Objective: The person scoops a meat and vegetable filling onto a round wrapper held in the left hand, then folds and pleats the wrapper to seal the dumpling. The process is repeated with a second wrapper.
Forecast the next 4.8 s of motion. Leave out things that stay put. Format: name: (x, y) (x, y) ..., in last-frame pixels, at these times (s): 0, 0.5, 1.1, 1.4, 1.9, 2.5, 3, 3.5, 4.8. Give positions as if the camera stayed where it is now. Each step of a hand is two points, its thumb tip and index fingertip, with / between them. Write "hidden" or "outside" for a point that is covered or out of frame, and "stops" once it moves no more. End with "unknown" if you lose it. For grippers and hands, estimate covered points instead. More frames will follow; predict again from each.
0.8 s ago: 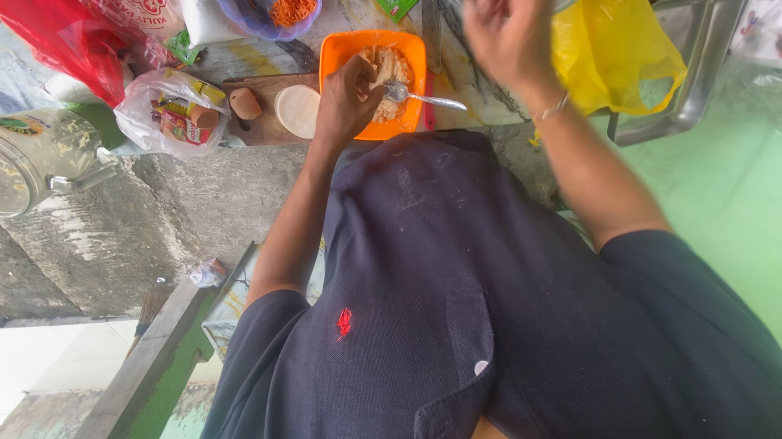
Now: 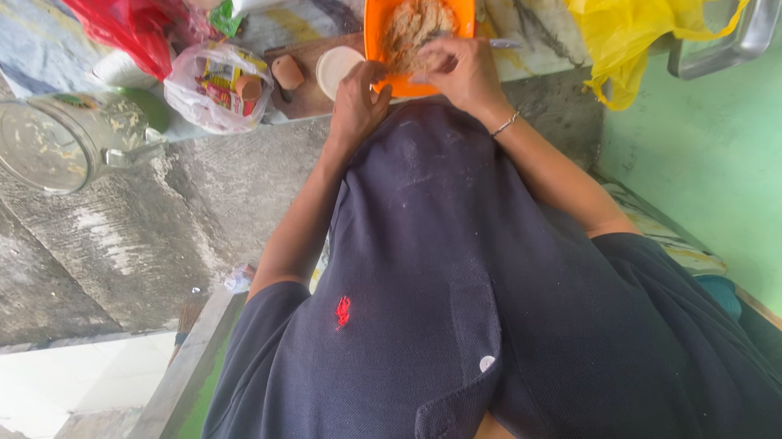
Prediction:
round dumpling wrapper: (338, 71) (338, 71) (338, 71) (338, 71) (362, 77) (387, 82) (414, 65) (402, 82) (405, 85)
stack of round wrappers: (338, 73) (338, 73) (338, 73) (338, 73) (362, 80) (363, 53) (360, 71) (324, 67) (324, 67)
left hand: (385, 87)/(381, 71) (349, 84)/(331, 58) (366, 80)/(347, 46) (353, 72)/(346, 60) (353, 69)/(347, 75) (376, 66)/(365, 48) (348, 68)/(345, 57) (364, 65)/(414, 42) (395, 81)/(406, 36)
right hand: (422, 70)/(422, 55) (437, 59)/(438, 47) (441, 62)/(441, 45) (443, 60)/(442, 43) (448, 58)/(446, 43) (404, 77)/(398, 53) (423, 52)/(418, 53) (440, 61)/(437, 51) (424, 115)/(440, 59)

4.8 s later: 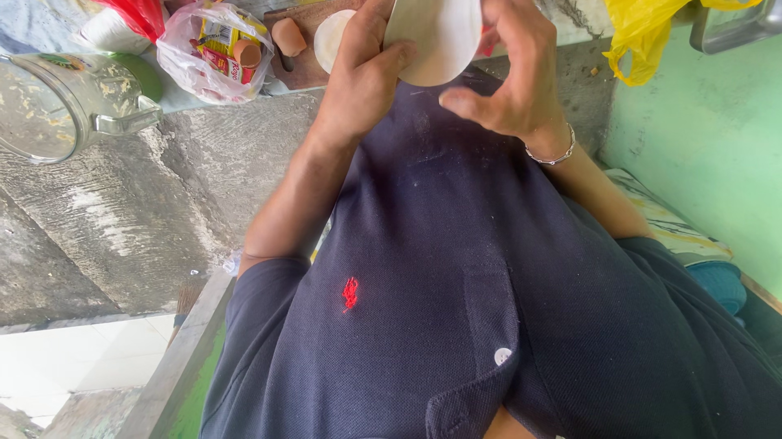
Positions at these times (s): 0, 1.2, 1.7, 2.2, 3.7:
metal spoon: hidden hidden (472, 18) hidden (477, 3)
round dumpling wrapper: (434, 37) (413, 42) (358, 41) (375, 57) (419, 9)
left hand: (411, 49)/outside (374, 9)/(414, 3) (339, 26)/(362, 16) (351, 38)/(375, 33) outside
right hand: (442, 87)/(461, 25) (456, 23)/(472, 34) (484, 28)/(486, 18) unknown

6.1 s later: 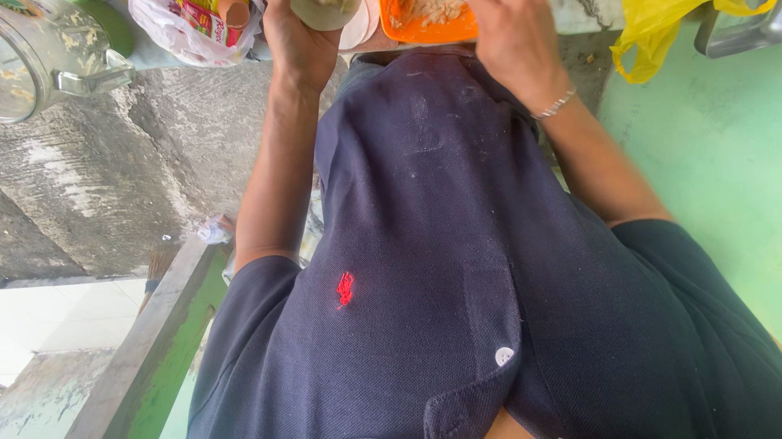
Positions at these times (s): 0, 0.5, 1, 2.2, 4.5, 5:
metal spoon: hidden (421, 24) hidden (479, 5) hidden outside
round dumpling wrapper: hidden (330, 25) (366, 33) (381, 9) outside outside
right hand: (493, 13)/(486, 13) (446, 47)/(431, 22) unknown

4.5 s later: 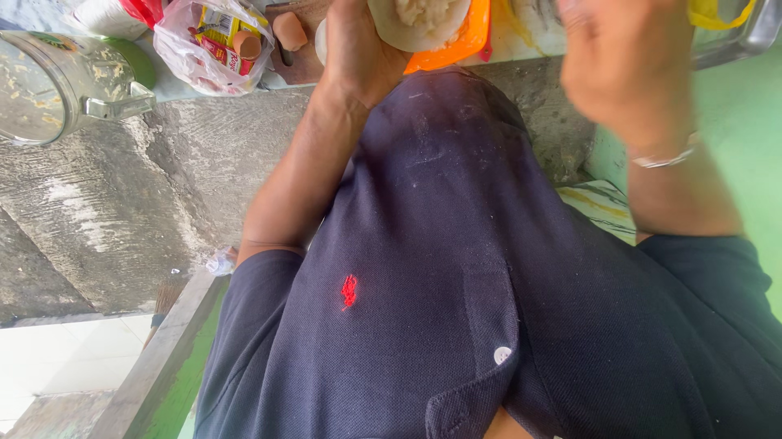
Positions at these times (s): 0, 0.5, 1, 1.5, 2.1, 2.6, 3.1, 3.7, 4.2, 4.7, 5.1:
metal spoon: hidden (475, 27) (471, 31) (508, 19) outside outside (527, 32) (550, 3) (533, 5) (482, 30) (498, 23)
round dumpling wrapper: (419, 16) (421, 26) (413, 24) (404, 22) (422, 16) (422, 26) (418, 32) (414, 32) (425, 24) (420, 25) (418, 26)
right hand: (591, 24)/(577, 12) (537, 38)/(509, 21) (529, 49)/(500, 30) (598, 47)/(554, 32) (632, 39)/(587, 15) (628, 38)/(593, 21) (616, 33)/(585, 22) (642, 25)/(615, 17) (570, 34)/(551, 14) (564, 47)/(543, 24) (604, 30)/(596, 8)

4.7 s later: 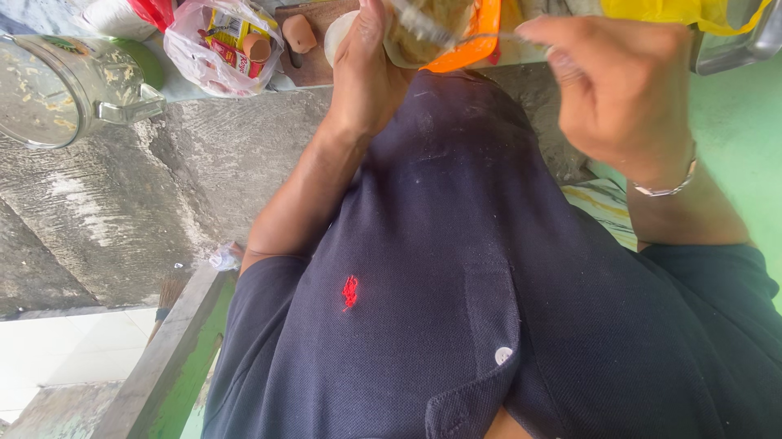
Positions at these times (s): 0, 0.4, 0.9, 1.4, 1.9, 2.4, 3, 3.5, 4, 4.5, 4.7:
metal spoon: (491, 34) (507, 27) (525, 19) (542, 11) (518, 10) (575, 34) (564, 27) (555, 29) (506, 53) (523, 22) (544, 17)
round dumpling wrapper: (429, 27) (426, 28) (425, 28) (426, 35) (436, 57) (409, 34) (414, 33) (425, 30) (437, 26) (444, 41) (445, 40)
left hand: (367, 5)/outside (369, 8)/(426, 2) (366, 9)/outside outside (359, 2)/(440, 0) outside outside outside outside outside outside
right hand: (572, 52)/(553, 29) (613, 35)/(605, 14) (649, 24)/(642, 10) (638, 31)/(632, 28) outside/(673, 14) (640, 27)/(619, 45) (633, 43)/(613, 37) (613, 48)/(598, 37) (581, 68)/(556, 54) (610, 46)/(570, 25) (630, 48)/(588, 32)

